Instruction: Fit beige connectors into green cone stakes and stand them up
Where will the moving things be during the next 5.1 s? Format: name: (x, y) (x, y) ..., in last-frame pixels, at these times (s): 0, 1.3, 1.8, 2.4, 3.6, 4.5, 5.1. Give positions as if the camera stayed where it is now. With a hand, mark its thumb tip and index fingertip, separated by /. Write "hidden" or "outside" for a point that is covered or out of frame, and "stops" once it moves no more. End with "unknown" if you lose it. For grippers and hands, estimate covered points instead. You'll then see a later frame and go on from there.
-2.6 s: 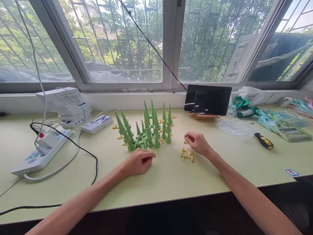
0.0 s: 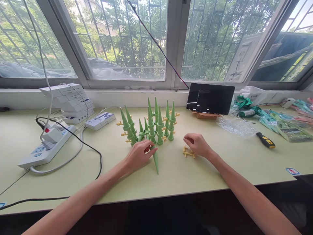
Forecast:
beige valve connector: hidden hidden hidden hidden (171, 150) (170, 150) (165, 152)
right hand: (185, 139)/(185, 144) (182, 146)/(183, 147) (182, 150)/(182, 148) (186, 150)/(182, 150) (180, 147)/(179, 147) (174, 149)/(174, 152) (167, 152)/(167, 155)

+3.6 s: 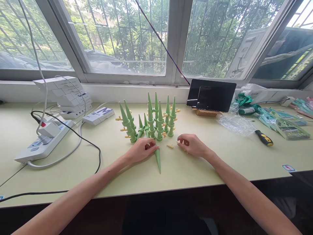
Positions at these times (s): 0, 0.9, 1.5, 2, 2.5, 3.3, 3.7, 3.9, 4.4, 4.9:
beige valve connector: (170, 146) (169, 146) (164, 148) stops
left hand: (158, 147)/(154, 149) (159, 146)/(155, 149) (158, 146)/(154, 148) (157, 145)/(154, 147) (157, 145)/(154, 147) (158, 145)/(155, 144) (159, 146)/(157, 143) (159, 146)/(158, 143) (160, 147)/(159, 143) (159, 148)/(161, 143)
right hand: (180, 144)/(178, 144) (173, 146)/(173, 148) (167, 148)/(166, 151) (166, 149)/(166, 152) (166, 150)/(165, 153) (166, 149)/(164, 149) (166, 148)/(165, 148) (166, 148)/(165, 148) (166, 149)/(165, 150) (166, 149)/(167, 154)

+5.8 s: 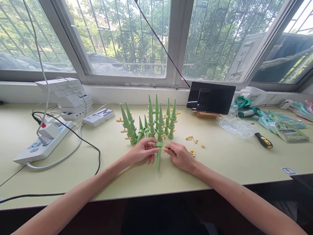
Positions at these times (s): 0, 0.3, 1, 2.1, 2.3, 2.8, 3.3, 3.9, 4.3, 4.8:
left hand: (160, 149)/(159, 145) (160, 151)/(159, 147) (160, 152)/(159, 151) (160, 153)/(159, 154) (160, 153)/(159, 155) (161, 153)/(158, 155) (161, 149)/(159, 150) (161, 149)/(160, 150) (161, 150)/(160, 150) (161, 151)/(161, 152)
right hand: (166, 150)/(166, 153) (166, 151)/(166, 155) (165, 152)/(166, 157) (165, 153)/(168, 159) (165, 154)/(167, 159) (165, 153)/(168, 159) (166, 149)/(165, 154) (167, 149)/(168, 156) (167, 150)/(166, 154) (167, 150)/(168, 157)

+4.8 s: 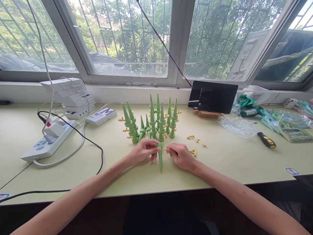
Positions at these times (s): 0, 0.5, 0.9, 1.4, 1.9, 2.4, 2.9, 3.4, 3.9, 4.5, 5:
right hand: (168, 149)/(169, 156) (168, 150)/(170, 157) (168, 150)/(168, 156) (168, 150)/(169, 157) (168, 150)/(167, 156) (168, 150)/(169, 156) (168, 150)/(168, 155) (168, 150)/(168, 155) (166, 149)/(167, 154) (169, 147)/(166, 147) (172, 145)/(169, 146)

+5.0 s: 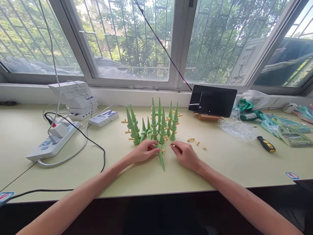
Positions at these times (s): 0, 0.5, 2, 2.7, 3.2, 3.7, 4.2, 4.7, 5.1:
small beige plug: (173, 146) (179, 153) hidden (164, 149) (166, 151) (165, 150) (167, 146) hidden hidden
left hand: (161, 149)/(158, 150) (161, 150)/(159, 151) (156, 143)/(150, 150) (159, 149)/(159, 151) (160, 150)/(159, 153) (160, 149)/(158, 153) (160, 148)/(158, 147) stops
right hand: (173, 147)/(170, 148) (182, 142)/(180, 146) (182, 150)/(181, 152) (165, 151)/(164, 153) (164, 153)/(163, 154) (164, 151)/(163, 151) (168, 147)/(167, 148) (170, 147)/(168, 150) (169, 149)/(168, 152)

